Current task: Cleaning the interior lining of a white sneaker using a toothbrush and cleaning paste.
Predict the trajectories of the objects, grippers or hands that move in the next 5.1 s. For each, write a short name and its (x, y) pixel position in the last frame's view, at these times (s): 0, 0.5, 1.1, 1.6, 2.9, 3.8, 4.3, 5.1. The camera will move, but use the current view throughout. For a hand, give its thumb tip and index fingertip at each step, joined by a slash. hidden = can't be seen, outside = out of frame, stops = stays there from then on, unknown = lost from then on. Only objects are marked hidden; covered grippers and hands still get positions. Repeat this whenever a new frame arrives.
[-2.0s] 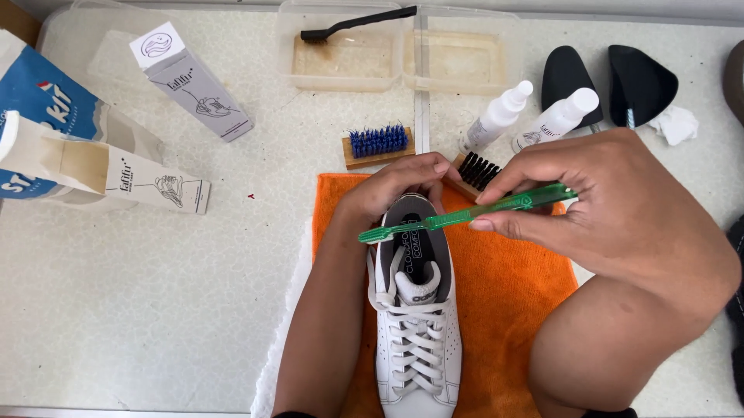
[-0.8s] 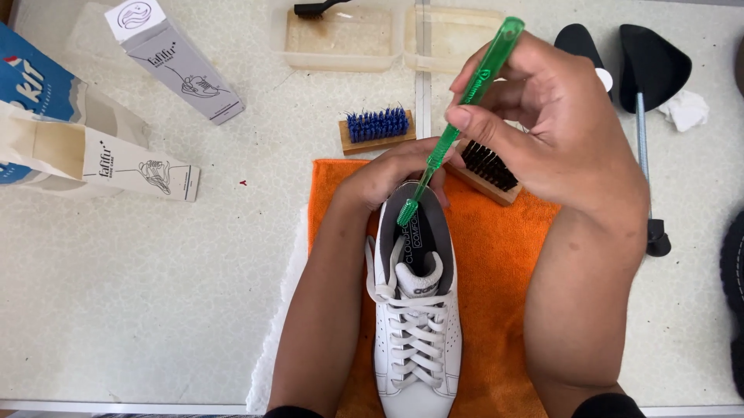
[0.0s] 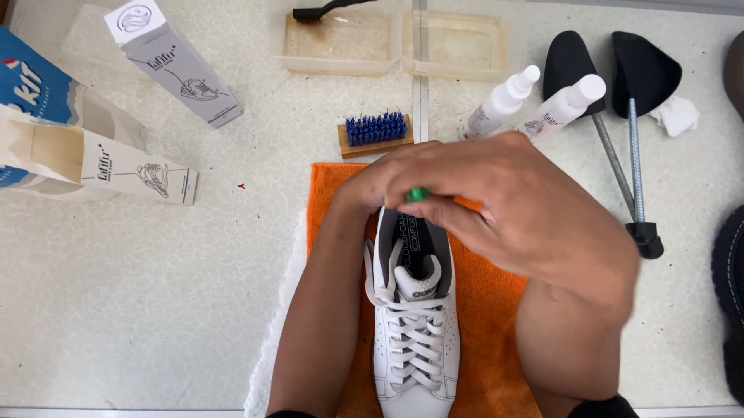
green toothbrush: (416, 195) (428, 210) (429, 204) (421, 191) (434, 181) (427, 170) (447, 199) (422, 200)
left hand: (442, 166)/(454, 174) (448, 158)/(451, 174) (438, 160)/(459, 160) (442, 163)/(455, 166) (440, 169)/(466, 165) (434, 164)/(446, 176) (440, 164)/(448, 176) (428, 180)/(445, 178)
right hand: (403, 212)/(384, 206) (422, 225)/(402, 211) (409, 210)/(399, 201) (413, 190)/(407, 192) (428, 183)/(428, 180) (420, 173)/(418, 170) (424, 213)/(415, 207) (405, 205)/(403, 196)

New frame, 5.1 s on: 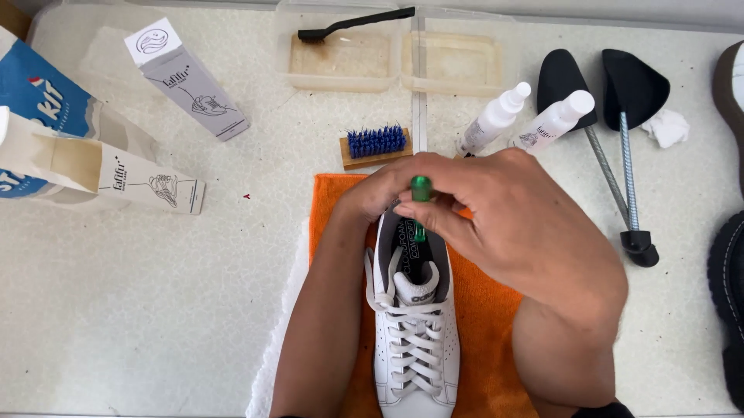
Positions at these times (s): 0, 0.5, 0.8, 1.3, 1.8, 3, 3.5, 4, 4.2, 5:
green toothbrush: (421, 204) (385, 289) (391, 287) (376, 226) (407, 230) (471, 174) (457, 170) (454, 203) (452, 216) (497, 181)
white sneaker with grey lining: (415, 320) (410, 325) (410, 330) (415, 329) (422, 332) (417, 302) stops
left hand: (428, 188)/(444, 186) (446, 166)/(456, 182) (447, 168)/(456, 186) (443, 188)/(442, 194) (443, 178)/(449, 181) (436, 154)/(448, 190) (435, 169)/(443, 181) (435, 169)/(444, 185) (436, 168)/(444, 183) (438, 160)/(448, 186)
right hand: (404, 209)/(403, 200) (377, 247)/(363, 262) (389, 250)/(371, 269) (386, 231)/(365, 230) (394, 225)/(376, 223) (459, 172)/(471, 165) (431, 161)/(442, 159) (432, 212)/(433, 209) (440, 209)/(442, 229) (461, 179)/(504, 135)

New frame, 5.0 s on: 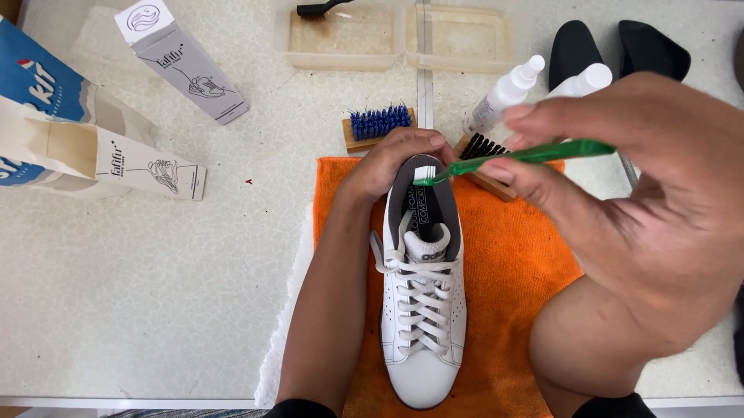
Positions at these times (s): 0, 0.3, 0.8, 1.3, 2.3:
green toothbrush: (507, 160) (504, 115) (493, 95) (476, 100) (479, 98)
right hand: (469, 159)/(516, 111) (486, 85)/(541, 21) (512, 37)/(549, 9) (494, 41)/(528, 49) (506, 35)/(514, 22)

